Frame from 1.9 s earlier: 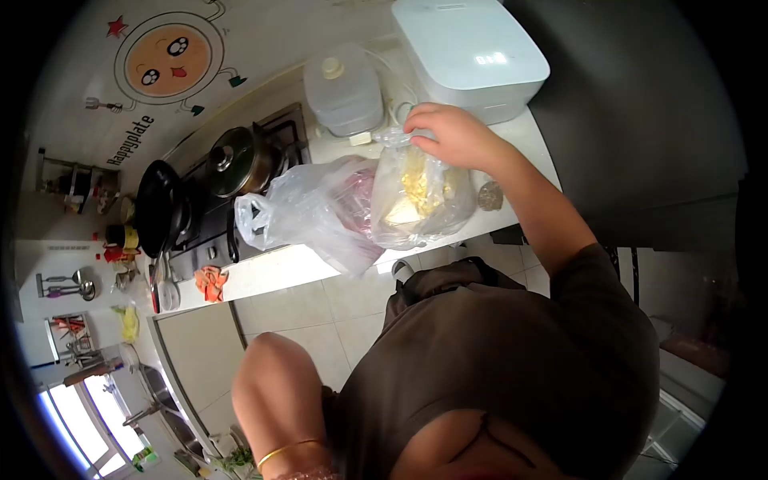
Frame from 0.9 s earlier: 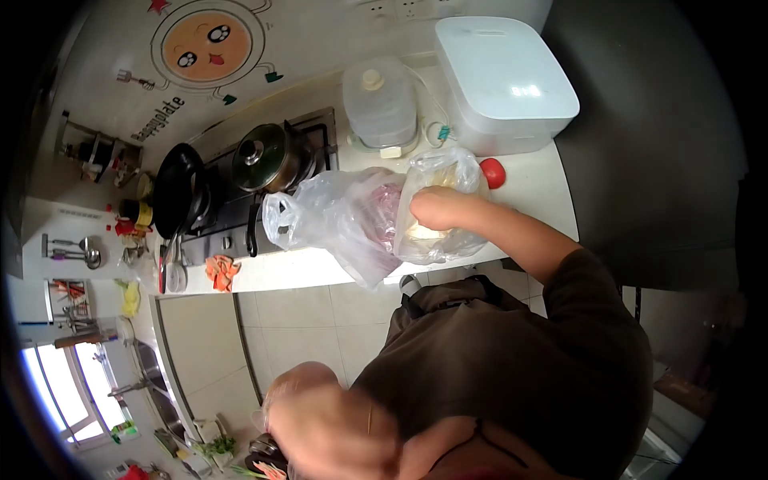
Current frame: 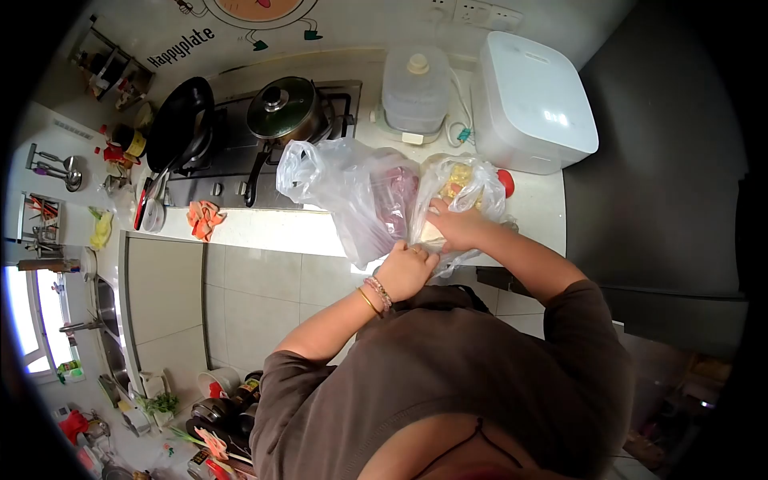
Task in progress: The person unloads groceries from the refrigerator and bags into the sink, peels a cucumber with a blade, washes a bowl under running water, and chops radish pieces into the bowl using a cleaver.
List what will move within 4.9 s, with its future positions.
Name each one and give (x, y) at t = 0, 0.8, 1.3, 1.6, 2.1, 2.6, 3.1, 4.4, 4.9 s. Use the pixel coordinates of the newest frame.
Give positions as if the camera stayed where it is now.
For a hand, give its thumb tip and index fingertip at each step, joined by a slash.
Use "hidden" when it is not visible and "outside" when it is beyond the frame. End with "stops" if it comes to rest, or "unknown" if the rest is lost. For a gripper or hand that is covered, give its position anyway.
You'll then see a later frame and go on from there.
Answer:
clear plastic bag of pale and yellow food: (458, 206) (458, 207) (454, 208) (455, 206) (458, 203) (458, 207) (486, 241) (666, 386) (674, 358)
left hand: (428, 273)/(426, 264) (417, 265)/(419, 263) (420, 262)/(422, 260) (422, 258)/(426, 254) (425, 257)/(433, 247) (433, 232)/(428, 224) (483, 206)/(484, 203) (672, 377)/(670, 376) (687, 370)/(687, 368)
right hand: (446, 246)/(431, 218) (441, 232)/(444, 181) (467, 192)/(459, 159) (487, 176)/(464, 155) (441, 241)/(419, 209) (450, 155)/(449, 145) (494, 207)/(493, 186) (679, 376)/(681, 375) (659, 364)/(670, 340)

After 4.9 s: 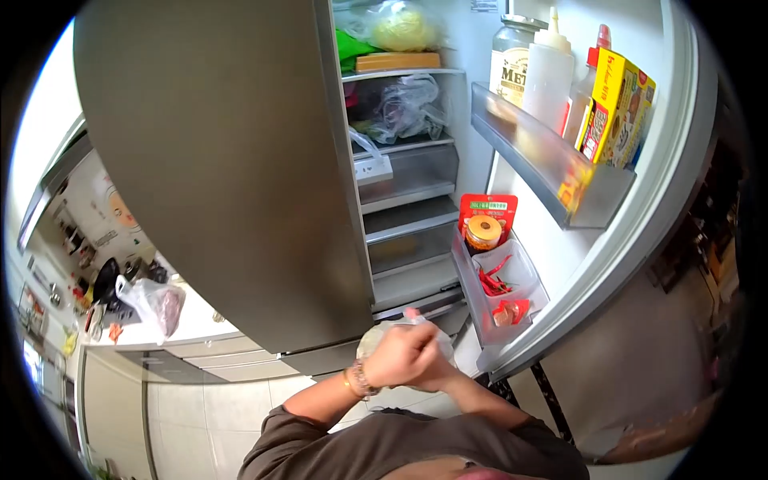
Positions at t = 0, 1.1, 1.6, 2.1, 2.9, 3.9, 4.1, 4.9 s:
clear plastic bag of pale and yellow food: (390, 344) (433, 337) (436, 335) (364, 266) (362, 115) (380, 110) (384, 108) (379, 97)
left refrigerator door: (228, 168) (227, 163) (153, 223) (102, 265) (57, 171) stops
green tote bag: (350, 48) (350, 48) (350, 48) (350, 48) (350, 48) (309, 19) (311, 24) (313, 26)
left hand: (434, 343)/(433, 340) (343, 341)/(345, 338) (304, 402)/(317, 396) (243, 422)/(251, 415) (300, 74)/(288, 60) (341, 68)/(313, 45) (343, 67)/(317, 32) (290, 20)/(290, 26)
right hand: (400, 369)/(418, 328) (455, 304)/(453, 314) (461, 294)/(459, 307) (431, 199)/(419, 223) (443, 55)/(429, 76) (457, 67)/(444, 88) (456, 68)/(444, 88) (456, 56)/(443, 74)

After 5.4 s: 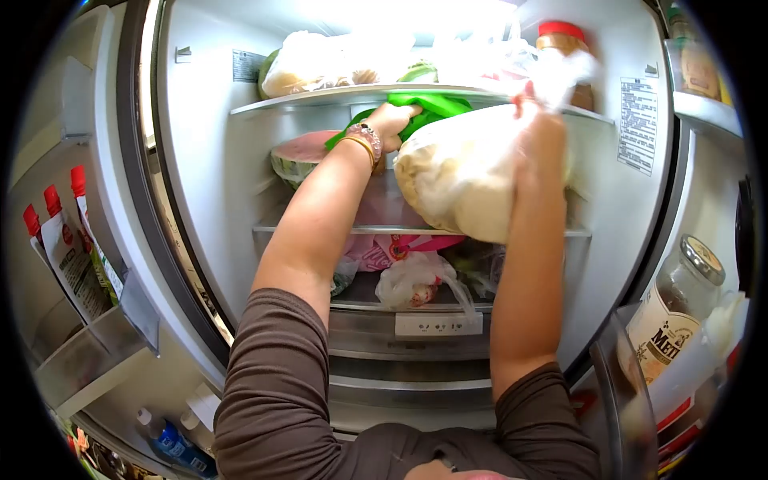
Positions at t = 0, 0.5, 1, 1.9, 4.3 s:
clear plastic bag of pale and yellow food: (468, 172) (431, 170) (439, 174) (394, 199) (428, 175)
green tote bag: (426, 114) (408, 115) (400, 118) stops
left hand: (424, 106)/(429, 108) (405, 104)/(387, 102) (440, 206)/(420, 149) outside outside/(251, 465)
right hand: (526, 86)/(510, 99) (464, 109)/(458, 99) (442, 117)/(439, 120) (394, 250)/(431, 193) (439, 60)/(446, 43)

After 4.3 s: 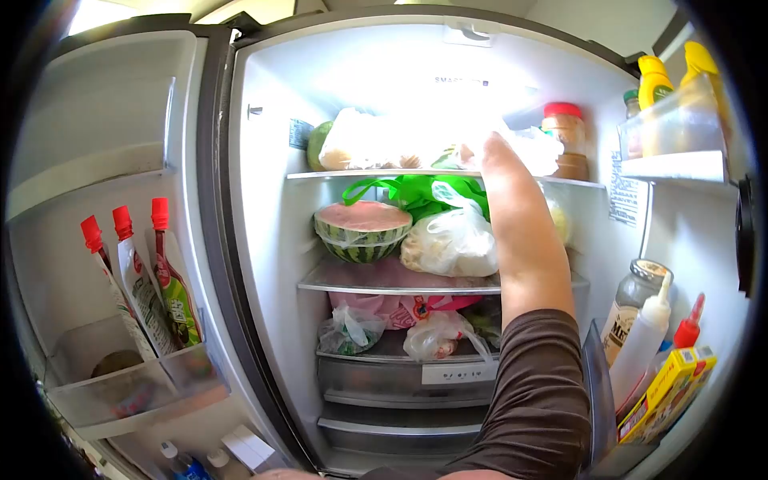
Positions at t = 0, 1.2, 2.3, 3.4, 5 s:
white plastic bag with red print: (516, 151) (483, 151) (515, 149) (489, 156) hidden
translucent plastic bag of vegetables: (378, 142) (379, 143) (395, 139) (401, 141) hidden
left hand: outside/(344, 477) (434, 143)/(415, 127) (404, 110)/(378, 105) (402, 110)/(377, 100) unknown
right hand: (463, 145)/(467, 129) (444, 143)/(454, 127) (515, 156)/(513, 146) (461, 162)/(462, 154) unknown

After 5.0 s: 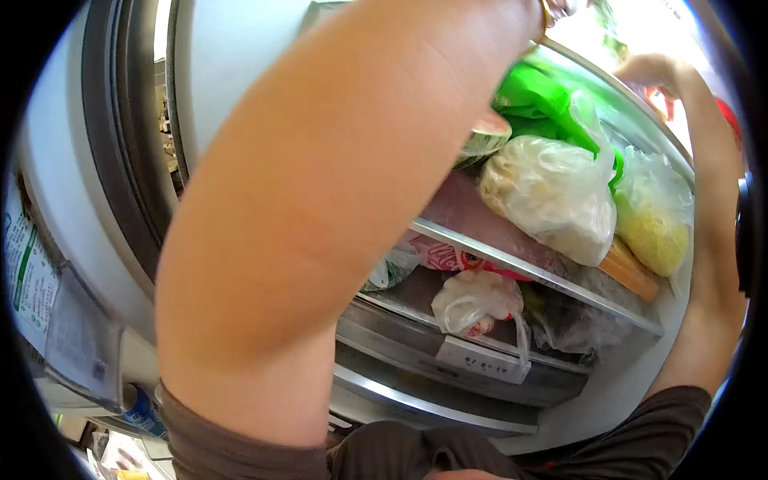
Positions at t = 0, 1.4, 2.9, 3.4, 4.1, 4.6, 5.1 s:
round dark green squash: hidden (522, 54) (522, 54) (518, 46) (523, 1) outside (446, 457)

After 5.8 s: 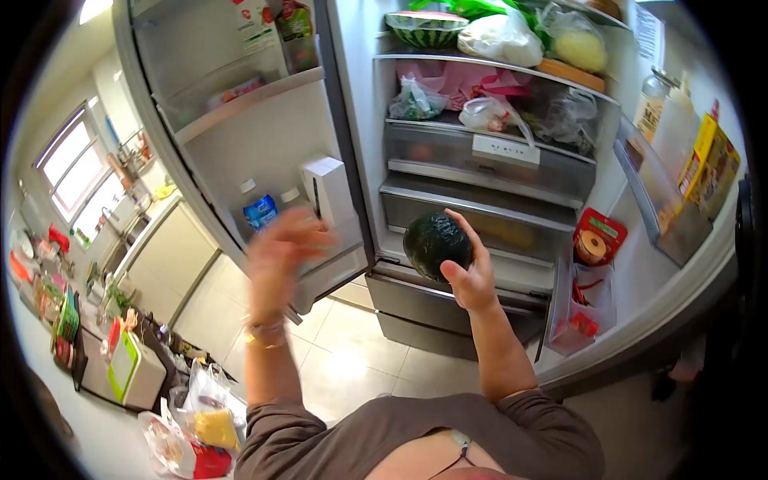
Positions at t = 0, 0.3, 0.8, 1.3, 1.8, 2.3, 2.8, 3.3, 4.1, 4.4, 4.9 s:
right refrigerator door: (678, 198) (678, 198) (699, 221) (674, 175) (617, 178) (479, 213) (225, 168) hidden hidden hidden hidden
left refrigerator door: (246, 126) (241, 137) (250, 140) (420, 142) (450, 122) (487, 151) (487, 151) hidden hidden hidden hidden
round dark green squash: (438, 246) (423, 279) (526, 393) (625, 435) (600, 377) (492, 267) (202, 252) (158, 245) (148, 215) (151, 205) (157, 201)
left hand: (270, 241)/(299, 214) (180, 223)/(191, 214) (234, 267)/(231, 260) (459, 250)/(437, 198) (497, 200)/(493, 161) (342, 278)/(342, 243) (195, 248)/(210, 246) (157, 246)/(161, 245) (146, 213)/(148, 216) (150, 204)/(152, 206) (156, 200)/(158, 203)
right hand: (443, 264)/(447, 212) (415, 315)/(444, 245) (513, 454)/(559, 356) (624, 474)/(651, 396) (617, 411)/(613, 344) (490, 295)/(491, 231) (199, 263)/(195, 239) (160, 246)/(151, 237) (173, 219)/(176, 216) (170, 205)/(174, 203) (170, 219)/(176, 219)

